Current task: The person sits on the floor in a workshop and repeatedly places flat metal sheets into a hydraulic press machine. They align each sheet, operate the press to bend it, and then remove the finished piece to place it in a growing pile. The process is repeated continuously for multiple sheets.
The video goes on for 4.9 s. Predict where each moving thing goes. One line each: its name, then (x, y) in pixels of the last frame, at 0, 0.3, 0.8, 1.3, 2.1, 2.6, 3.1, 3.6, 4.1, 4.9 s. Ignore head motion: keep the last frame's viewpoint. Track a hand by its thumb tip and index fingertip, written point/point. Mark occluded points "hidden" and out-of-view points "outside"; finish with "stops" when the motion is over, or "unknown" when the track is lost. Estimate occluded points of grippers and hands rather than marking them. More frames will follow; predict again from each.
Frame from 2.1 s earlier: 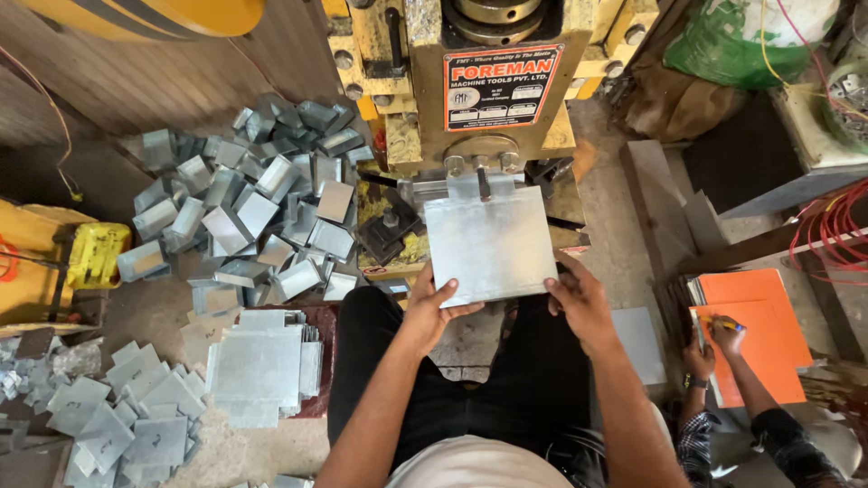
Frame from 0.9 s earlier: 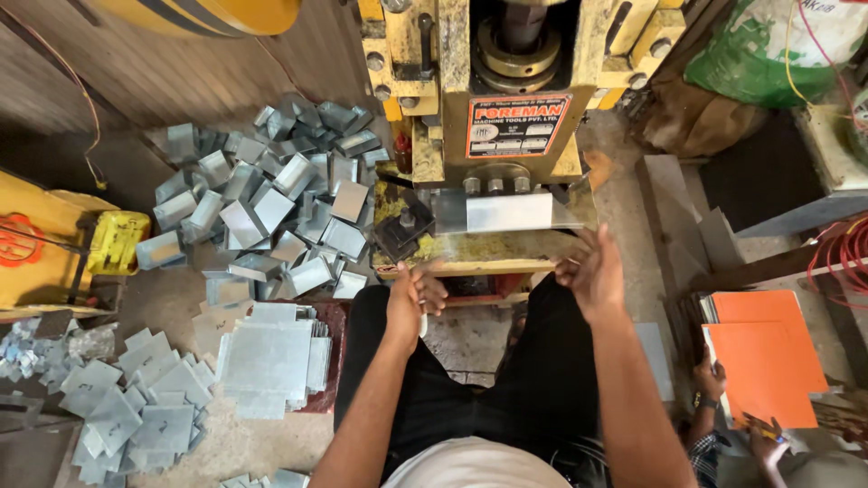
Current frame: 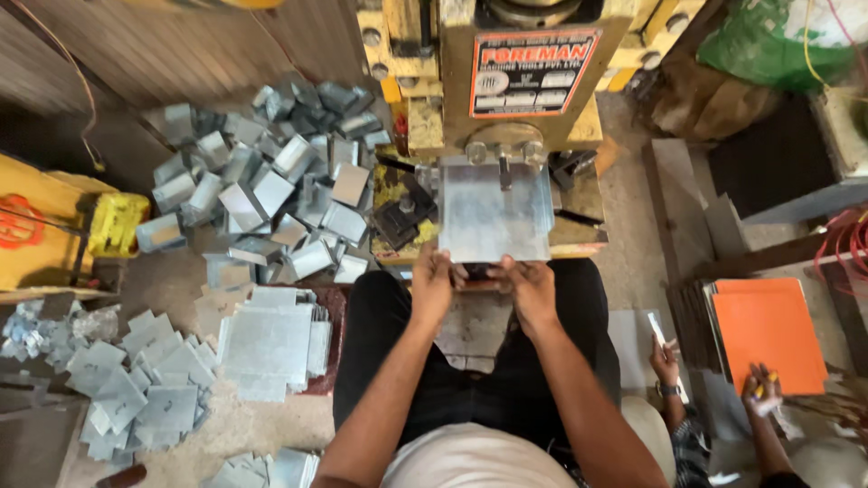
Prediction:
galvanized metal sheet with flaps: (495, 213) (497, 208) (501, 194) (505, 273) (496, 204) (496, 196) (497, 189) (496, 249) (292, 224) (153, 251)
left hand: (446, 252)/(450, 240) (459, 268)/(471, 267) (504, 230)/(511, 237) (446, 261)/(463, 269) (462, 249)/(441, 216) (453, 236)/(437, 205) (457, 225)/(431, 203) (441, 281)/(454, 289) (301, 262)/(342, 263) (280, 388)/(220, 401)
right hand: (503, 258)/(498, 259) (506, 255)/(504, 254) (518, 258)/(514, 253) (571, 240)/(541, 217) (520, 243)/(550, 203) (524, 233)/(552, 206) (518, 227)/(565, 188) (554, 239)/(564, 230) (424, 337)/(412, 305) (413, 343)/(404, 330)

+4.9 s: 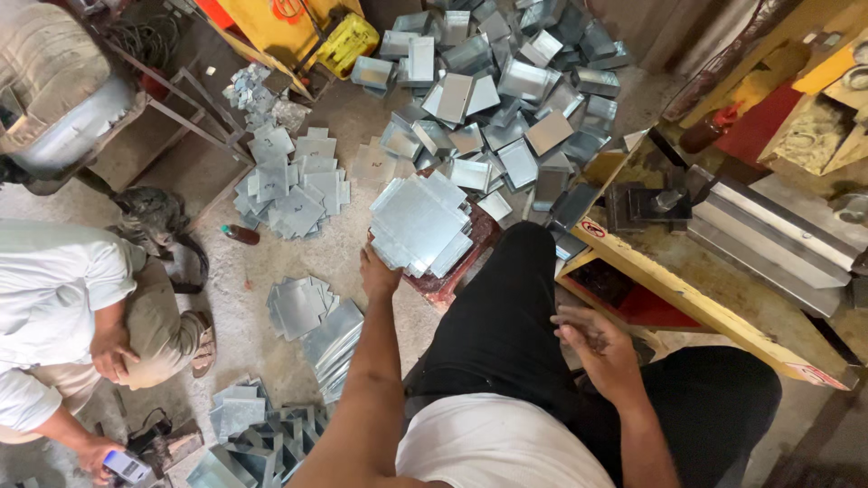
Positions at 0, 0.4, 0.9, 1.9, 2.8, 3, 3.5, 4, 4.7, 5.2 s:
galvanized metal sheet with flaps: (418, 224) (418, 228) (419, 228) (403, 235) (702, 288) (726, 308) (765, 305) (772, 301) (775, 292) (789, 320)
left hand: (406, 267)/(363, 243) (405, 281)/(366, 240) (408, 281)/(366, 236) (382, 258)/(387, 255) (590, 281)/(607, 288) (622, 297)/(629, 295) (675, 301)/(674, 305) (687, 292)/(702, 291) (682, 264)/(721, 274) (725, 328)/(720, 298)
right hand: (566, 329)/(562, 310) (570, 338)/(567, 319) (566, 340)/(564, 323) (545, 344)/(540, 326) (697, 379)/(722, 347) (725, 395)/(757, 365) (796, 393)/(816, 361) (844, 390)/(848, 362) outside/(863, 330) (672, 480)/(643, 451)

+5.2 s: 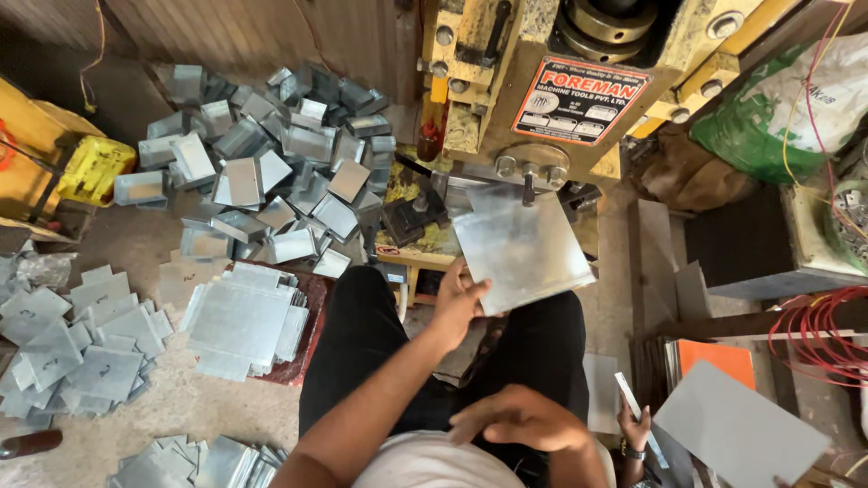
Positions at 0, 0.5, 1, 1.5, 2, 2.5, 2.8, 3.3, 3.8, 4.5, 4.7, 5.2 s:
galvanized metal sheet with flaps: (522, 249) (502, 228) (508, 233) (525, 212) (520, 222) (543, 224) (503, 229) (498, 225) (501, 228) (513, 204) (509, 214) (517, 297)
left hand: (487, 279)/(479, 257) (442, 253)/(446, 255) (452, 256)/(456, 250) (420, 242)/(458, 245) (461, 256)/(487, 265) (481, 273)/(492, 262) (460, 262)/(458, 247) (455, 258)/(459, 254) (472, 309)/(477, 315) (525, 229)/(523, 254) (517, 233)/(516, 266) (453, 248)/(473, 256)
right hand: (492, 423)/(468, 414) (556, 277)/(555, 253) (562, 275)/(563, 251) (618, 247)/(569, 238) (587, 235)/(581, 244) (542, 270)/(543, 251) (502, 281)/(478, 287) (500, 272)/(491, 272) (499, 277)/(496, 278) (527, 280)/(510, 280) (542, 279)/(512, 281) (599, 286)/(565, 261)

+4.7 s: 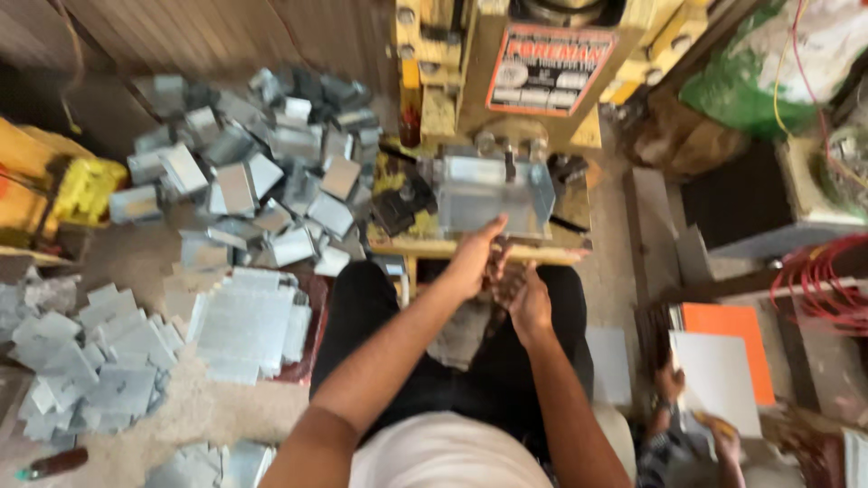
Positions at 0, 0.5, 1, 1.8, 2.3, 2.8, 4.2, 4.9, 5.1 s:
galvanized metal sheet with flaps: (494, 197) (506, 279) (482, 198) (493, 198) (497, 200) (392, 285) (215, 171) stops
galvanized metal sheet with flaps: (243, 325) (243, 325) (243, 325) (243, 325) (243, 325) (243, 325) (239, 331) (226, 305) (258, 265)
left hand: (504, 215)/(505, 249) (439, 236)/(460, 242) (449, 235)/(433, 202) (454, 224)/(423, 216) (441, 239)/(431, 214) (363, 317)/(370, 317) (208, 373)/(203, 386) (207, 326)/(214, 331) (251, 318)/(245, 307)
right hand: (534, 260)/(504, 264) (587, 262)/(554, 239) (507, 239)/(541, 198) (519, 231)/(545, 210) (555, 222)/(542, 216) (428, 317)/(434, 264) (390, 359)/(380, 343) (402, 355)/(392, 339) (413, 350)/(404, 331)

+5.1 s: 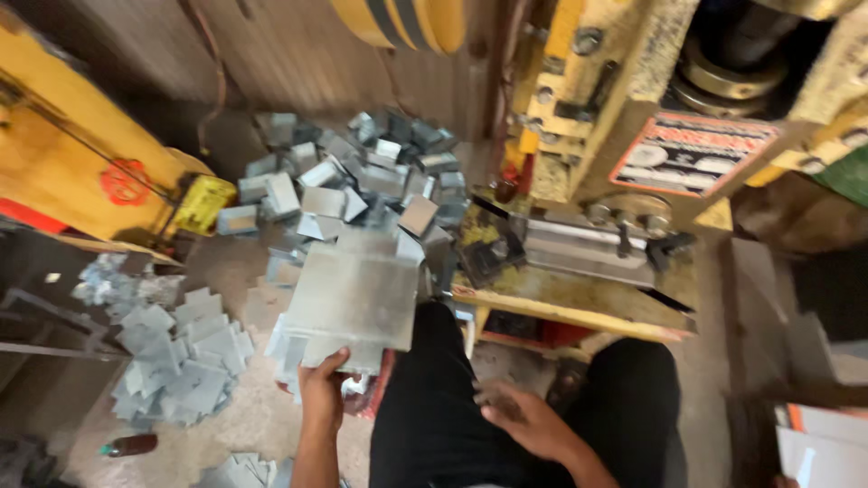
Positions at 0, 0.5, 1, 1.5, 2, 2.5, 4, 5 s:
galvanized metal sheet with flaps: (353, 298) (492, 321) (568, 309) (584, 300) (582, 297) (580, 283) stops
left hand: (340, 347)/(335, 336) (482, 391)/(479, 374) (494, 334)/(505, 339) (517, 318)/(526, 321) (507, 309)/(523, 317) (518, 306)/(533, 296) (510, 295)/(527, 311) (534, 313)/(536, 303)
right hand: (486, 411)/(478, 389) (535, 401)/(547, 356) (612, 363)/(605, 343) (636, 344)/(644, 320) (672, 335)/(644, 319) (637, 290)/(633, 301) (674, 341)/(641, 322) (594, 337)/(581, 332)

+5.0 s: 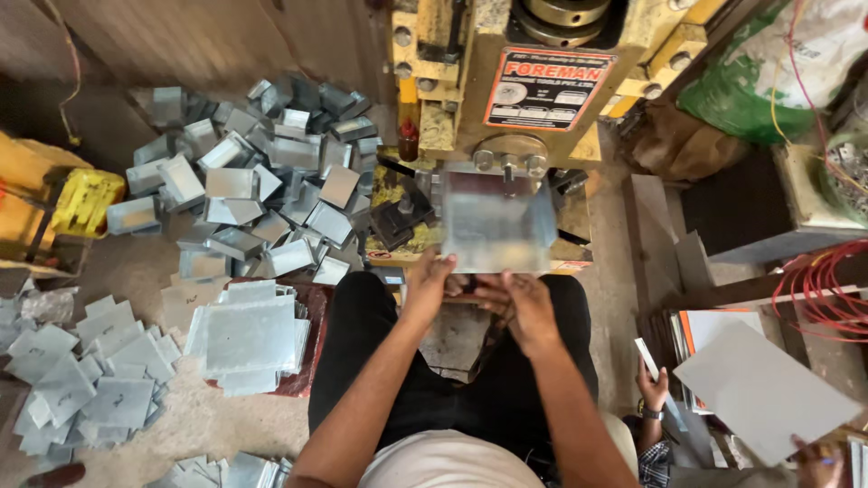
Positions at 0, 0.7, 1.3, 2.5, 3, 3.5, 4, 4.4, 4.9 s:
galvanized metal sheet with flaps: (496, 222) (490, 224) (505, 208) (493, 207) (496, 205) (498, 204) (505, 206) (500, 212) (435, 282)
left hand: (452, 258)/(455, 248) (446, 260)/(448, 240) (495, 276)/(489, 278) (449, 244)/(442, 219) (453, 245)/(440, 212) (454, 240)/(429, 229) (458, 230)/(427, 230) (447, 254)/(434, 216) (386, 296)/(385, 298)
right hand: (510, 272)/(499, 269) (497, 270)/(492, 278) (522, 277)/(504, 278) (514, 249)/(542, 211) (520, 246)/(547, 215) (521, 245)/(546, 224) (524, 240)/(555, 216) (565, 241)/(547, 235) (488, 303)/(500, 275)

